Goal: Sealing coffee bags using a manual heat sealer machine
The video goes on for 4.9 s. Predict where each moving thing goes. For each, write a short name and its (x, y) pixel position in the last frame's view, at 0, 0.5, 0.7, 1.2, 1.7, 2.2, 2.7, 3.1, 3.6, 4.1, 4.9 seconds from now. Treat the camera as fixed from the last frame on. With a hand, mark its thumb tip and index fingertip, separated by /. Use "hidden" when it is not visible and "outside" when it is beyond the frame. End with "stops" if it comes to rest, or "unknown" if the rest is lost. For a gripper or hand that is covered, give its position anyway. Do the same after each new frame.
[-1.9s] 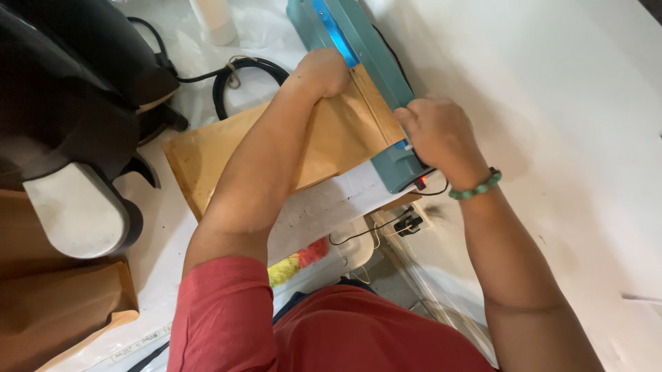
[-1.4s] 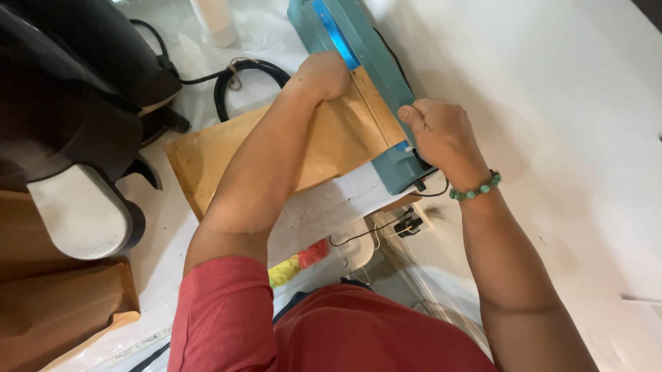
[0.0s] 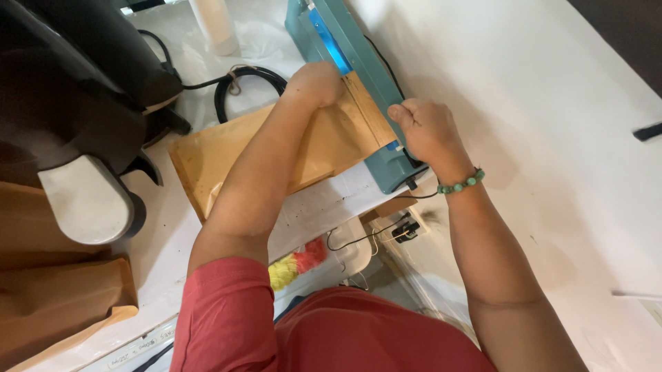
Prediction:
brown kraft coffee bag: (302, 147) (299, 144) (300, 147) (316, 160) (211, 208) (221, 217) (268, 172) (289, 165) (306, 151) (310, 144) (310, 141)
teal heat sealer lever arm: (372, 70) (385, 66) (404, 49) stops
left hand: (323, 89)/(324, 99) (328, 84)/(325, 95) (332, 78)/(322, 89) (313, 70)/(301, 89) (148, 176)/(160, 186) (212, 286)/(236, 200) (205, 113)/(210, 122) (239, 80)/(225, 110) (342, 80)/(333, 87) (329, 78)/(329, 87) (328, 80)/(331, 90)
right hand: (393, 108)/(416, 128) (420, 87)/(417, 92) (453, 144)/(504, 103) (409, 139)/(396, 108) (253, 126)/(279, 67) (245, 265)/(260, 241) (319, 176)/(341, 197) (338, 184)/(336, 176) (368, 161)/(367, 171) (365, 146)/(363, 144) (362, 154)/(354, 151)

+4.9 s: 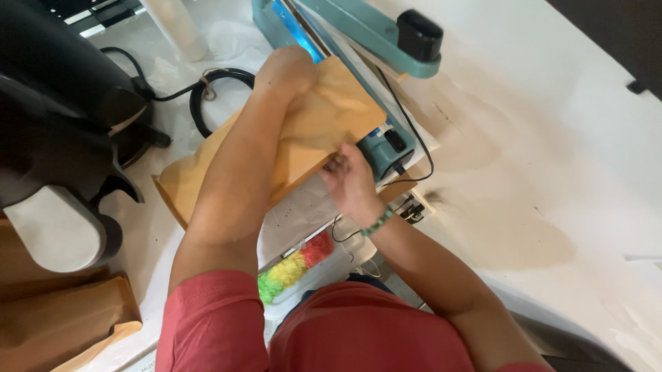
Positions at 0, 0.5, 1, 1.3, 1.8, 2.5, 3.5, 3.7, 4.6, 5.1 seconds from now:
brown kraft coffee bag: (288, 139) (290, 137) (291, 139) (290, 139) (291, 141) (293, 143) (296, 144) (299, 142) (268, 225) (103, 319)
teal heat sealer lever arm: (367, 29) (367, 29) (353, 47) (348, 50) (342, 54) (343, 54) (342, 51) (338, 48) (355, 34) (355, 34)
left hand: (299, 74)/(303, 83) (302, 71)/(307, 81) (301, 74)/(306, 81) (299, 73)/(306, 79) (305, 70)/(309, 76) (300, 77)/(309, 84) (302, 76)/(309, 85) (310, 76)/(309, 78) (320, 122)/(301, 147) outside/(35, 260)
right hand: (341, 146)/(334, 143) (412, 42)/(414, 5) (374, 74)/(405, 98) (373, 88)/(398, 107) (372, 98)/(396, 113) (375, 98)/(398, 112) (376, 96)/(400, 113) (370, 92)/(396, 112) (327, 199)/(320, 186) (42, 277)/(107, 229)

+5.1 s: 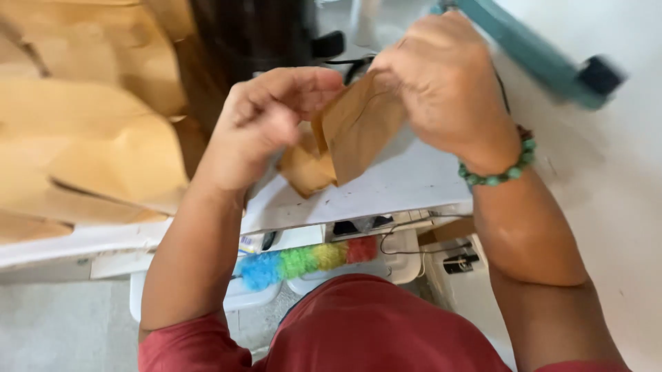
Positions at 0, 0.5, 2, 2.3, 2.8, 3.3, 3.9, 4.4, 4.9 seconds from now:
brown kraft coffee bag: (350, 132) (349, 126) (348, 200) (278, 329) outside outside outside outside outside
left hand: (304, 124)/(334, 78) (303, 90)/(295, 107) (336, 202)/(294, 190) outside outside outside outside outside outside
right hand: (372, 74)/(380, 79) (384, 48)/(386, 43) (337, 182)/(363, 140) (230, 355)/(217, 287) outside outside outside outside outside

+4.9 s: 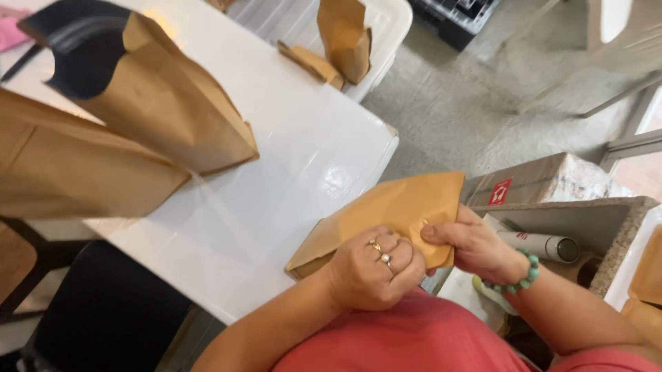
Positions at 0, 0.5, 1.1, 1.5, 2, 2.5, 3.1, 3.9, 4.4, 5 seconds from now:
brown kraft coffee bag: (378, 217) (473, 70) (374, 10) (361, 7) outside (369, 10) stops
brown kraft coffee bag: (160, 93) (160, 93) (160, 93) (160, 93) (160, 93) (160, 93) (185, 102) (249, 174) (284, 191) (302, 221)
left hand: (428, 259)/(417, 252) (338, 149)/(328, 129) (324, 144)/(309, 135) (324, 147)/(310, 139) (309, 145)/(298, 139) (193, 152)/(164, 150) (138, 129)/(132, 120) (227, 226)/(202, 218) (223, 206)/(227, 209) (266, 232)/(272, 231)
right hand: (425, 231)/(417, 231) (503, 44)/(499, 51) outside outside outside outside (180, 107)/(184, 69) (274, 194)/(273, 183) (300, 196)/(302, 202) (356, 240)/(353, 238)

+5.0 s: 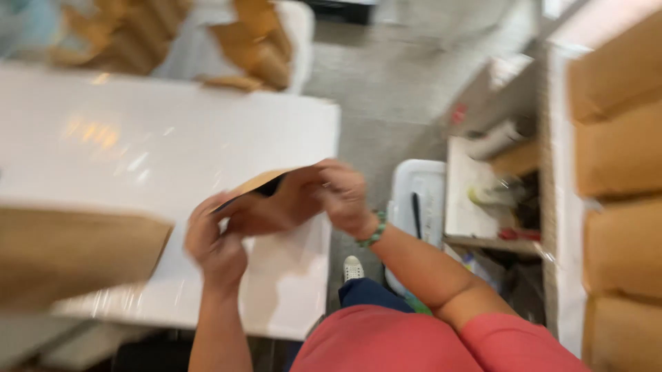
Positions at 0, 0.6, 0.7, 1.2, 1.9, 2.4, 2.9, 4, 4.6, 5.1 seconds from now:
brown kraft coffee bag: (274, 203) (309, 246) (328, 267) outside outside outside outside outside outside outside
left hand: (237, 213)/(238, 205) (287, 241)/(276, 238) (304, 268)/(298, 264) outside outside outside outside outside outside outside
right hand: (311, 182)/(306, 180) (361, 290)/(357, 278) (383, 340)/(382, 320) outside unknown

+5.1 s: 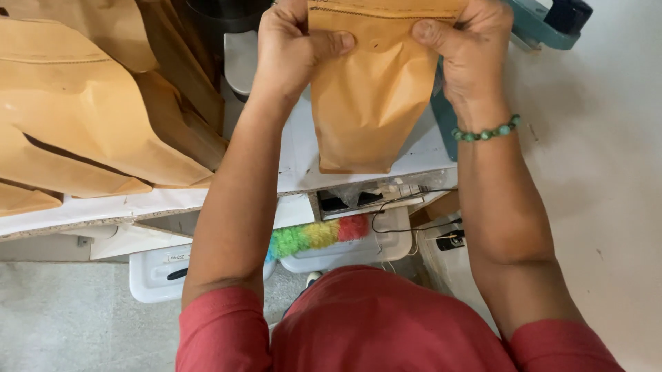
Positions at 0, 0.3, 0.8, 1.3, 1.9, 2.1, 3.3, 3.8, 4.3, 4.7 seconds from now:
brown kraft coffee bag: (372, 83) (375, 93) (365, 81) (365, 80) (374, 74) (371, 80) (364, 83) (431, 116) (410, 126) (398, 106)
left hand: (358, 46)/(349, 20) (369, 61)/(368, 46) (354, 51)/(349, 39) (350, 51)/(347, 41) (356, 52)/(354, 48) (355, 52)/(354, 47) (322, 11)/(327, 25) (457, 31)/(445, 39) (461, 70)/(451, 77) (430, 56)/(431, 62)
right hand: (407, 27)/(419, 20) (396, 57)/(416, 23) (399, 76)/(415, 77) (423, 40)/(468, 4) (473, 217)/(515, 154) (427, 57)/outside (401, 44)/(398, 51) (479, 127)/(483, 129) (462, 149)/(455, 165) (447, 110)/(446, 120)

